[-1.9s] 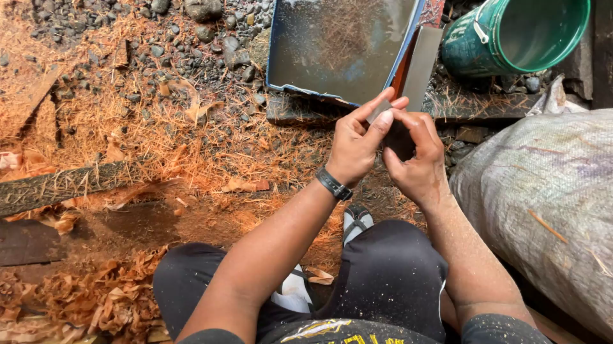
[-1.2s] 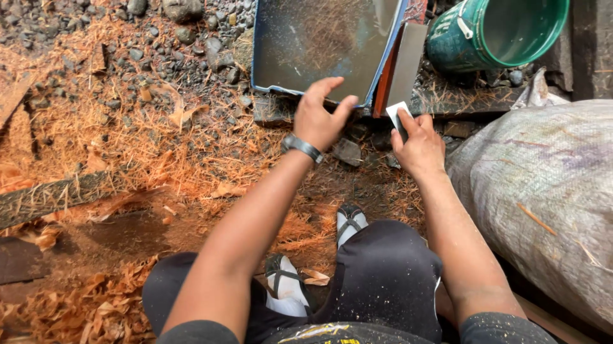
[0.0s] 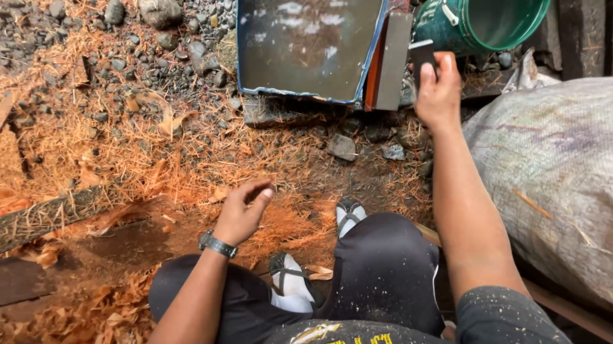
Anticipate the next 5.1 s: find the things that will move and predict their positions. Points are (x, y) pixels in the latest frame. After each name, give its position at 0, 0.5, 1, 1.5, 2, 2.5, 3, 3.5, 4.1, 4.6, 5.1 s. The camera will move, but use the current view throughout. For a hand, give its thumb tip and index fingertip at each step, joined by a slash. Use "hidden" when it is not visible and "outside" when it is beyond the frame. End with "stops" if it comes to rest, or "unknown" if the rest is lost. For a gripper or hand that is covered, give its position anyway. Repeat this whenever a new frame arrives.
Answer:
dark metal plane blade with shiny bevel: (423, 61) (398, 80) (388, 103) (392, 98) (394, 89) (407, 73) (387, 151) (384, 154) (390, 105) (394, 87) (393, 81)
left hand: (270, 192)/(272, 182) (273, 193)/(273, 181) (271, 196)/(269, 181) (271, 201)/(267, 185) (279, 202)/(273, 187) (293, 188)/(290, 165) (377, 132)/(375, 94) (380, 138)/(380, 110) (314, 146)/(307, 133) (301, 163)/(299, 152) (312, 161)/(311, 148)
right hand: (429, 63)/(428, 62) (394, 84)/(396, 71) (387, 109)/(388, 101) (392, 100)/(394, 96) (390, 94)/(391, 85) (386, 82)/(407, 56) (397, 140)/(371, 142) (395, 146)/(368, 148) (375, 114)/(388, 95) (384, 93)/(393, 78) (383, 86)/(394, 68)

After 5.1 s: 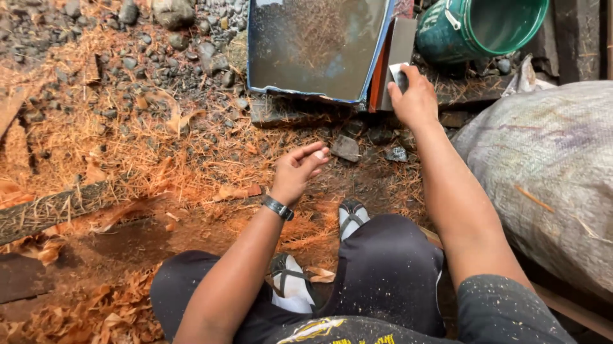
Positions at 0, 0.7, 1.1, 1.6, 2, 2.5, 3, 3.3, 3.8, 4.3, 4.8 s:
dark metal plane blade with shiny bevel: (401, 80) (400, 141) (399, 108) (393, 110) (403, 93) (395, 143) (384, 131) (384, 137) (402, 111) (401, 106) (432, 107)
left hand: (322, 155)/(320, 143) (412, 127)/(419, 106) (351, 119)/(341, 96) (324, 148)/(320, 132) (355, 138)/(344, 108) (405, 147)/(412, 129) (382, 123)/(370, 88) (379, 118)/(374, 93) (350, 93)/(344, 84) (390, 81)/(384, 101) (346, 153)/(359, 139)
right hand: (391, 85)/(402, 67) (408, 142)/(395, 138) (403, 110)/(404, 87) (393, 116)/(396, 100) (399, 94)/(400, 80) (392, 149)/(383, 142) (386, 131)/(383, 101) (379, 137)/(382, 106) (394, 121)/(401, 102) (392, 113)/(397, 99) (433, 109)/(438, 86)

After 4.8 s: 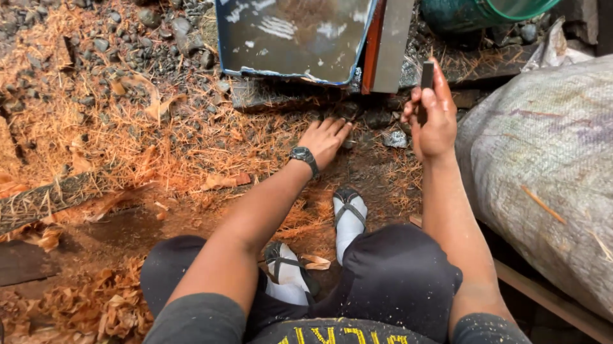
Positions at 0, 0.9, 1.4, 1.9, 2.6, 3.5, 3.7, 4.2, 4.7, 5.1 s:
dark metal plane blade with shiny bevel: (426, 86) (442, 95) (417, 59) (409, 78) (460, 65) (431, 68) (416, 74) (394, 71) (394, 63) (420, 48)
small flat gray-brown stone: (343, 140) (392, 100) (393, 78) (401, 70) (409, 61) (386, 63) stops
left hand: (335, 138)/(350, 122) (385, 114)/(399, 94) (288, 29)/(283, 14) (398, 50)/(411, 47) (409, 93)/(413, 41) (332, 47)/(333, 39) (313, 27)/(301, 47) (293, 107)/(296, 93) (231, 175)/(225, 158) (232, 185)/(227, 167)
right hand: (427, 90)/(435, 61) (406, 101)/(420, 88) (405, 73)/(407, 57) (413, 59)/(414, 51) (458, 65)/(479, 48) (427, 67)/(438, 47) (412, 75)/(424, 52) (392, 77)/(399, 54) (395, 67)/(400, 47) (396, 45)/(429, 21)

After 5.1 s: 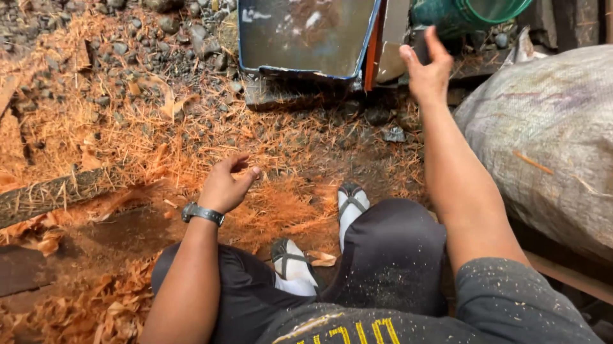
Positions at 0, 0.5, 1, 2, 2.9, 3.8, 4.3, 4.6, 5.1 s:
dark metal plane blade with shiny bevel: (421, 48) (407, 64) (407, 73) (400, 61) (409, 61) (422, 62) (401, 78) (416, 54) (406, 60)
left hand: (257, 170)/(249, 156) (263, 168)/(254, 156) (262, 168)/(255, 156) (261, 165)/(255, 153) (266, 167)/(260, 155) (263, 168)/(259, 155) (265, 166)/(259, 154) (267, 167)/(261, 155) (273, 165)/(265, 155)
right hand: (401, 46)/(428, 25) (407, 58)/(410, 59) (409, 69)/(413, 70) (400, 63)/(403, 49) (410, 56)/(413, 57) (415, 62)/(419, 49) (401, 85)/(404, 72) (394, 59)/(417, 37) (410, 55)/(412, 57)

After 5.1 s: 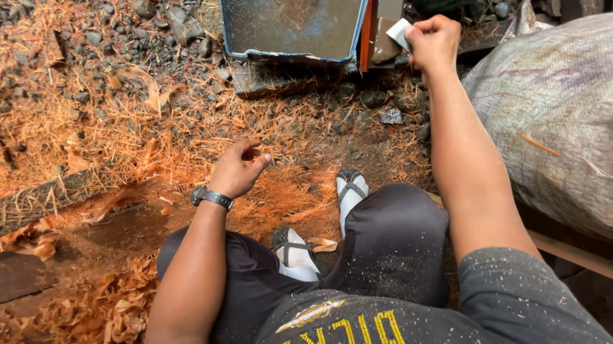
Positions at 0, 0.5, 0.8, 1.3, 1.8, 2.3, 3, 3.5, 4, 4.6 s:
dark metal plane blade with shiny bevel: (404, 34) (413, 29) (397, 56) (402, 39) (402, 53) (405, 38) (397, 42) (400, 48) (327, 122) (321, 121)
left hand: (269, 156)/(260, 144) (267, 157)/(258, 145) (265, 159)/(257, 146) (267, 160)/(256, 146) (269, 158)/(260, 146) (271, 159)/(260, 146) (271, 157)/(261, 147) (286, 125)/(291, 140) (313, 122)/(302, 105) (298, 118)/(294, 105)
right hand: (408, 29)/(410, 31) (416, 28)/(413, 31) (399, 60)/(400, 44) (404, 40)/(408, 26) (401, 49)/(407, 47) (404, 30)/(411, 39) (400, 46)/(402, 37) (387, 45)/(394, 23) (325, 145)/(316, 111) (323, 138)/(312, 110)

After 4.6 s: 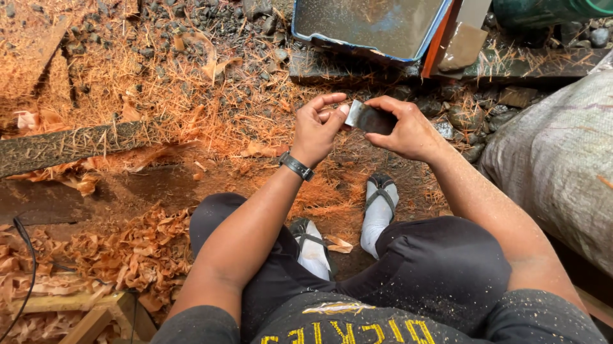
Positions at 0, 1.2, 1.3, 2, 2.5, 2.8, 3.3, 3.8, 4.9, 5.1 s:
dark metal plane blade with shiny bevel: (370, 118) (471, 53) (465, 73) (471, 75) (472, 45) (481, 55) (463, 67) (499, 30) (503, 56) (471, 58)
left hand: (347, 110)/(346, 96) (337, 109)/(339, 103) (336, 110)/(338, 103) (465, 25)/(450, 45) (378, 119)/(378, 103) (353, 127)/(351, 118) (371, 123)/(369, 111) (362, 127)/(360, 117) stops
right hand: (368, 136)/(362, 105) (459, 60)/(473, 45) (453, 78)/(464, 62) (460, 79)/(469, 64) (464, 51)/(476, 34) (484, 59)/(497, 26) (463, 71)/(468, 63) (482, 30)/(512, 10) (497, 50)/(505, 39) (471, 62)/(478, 46)

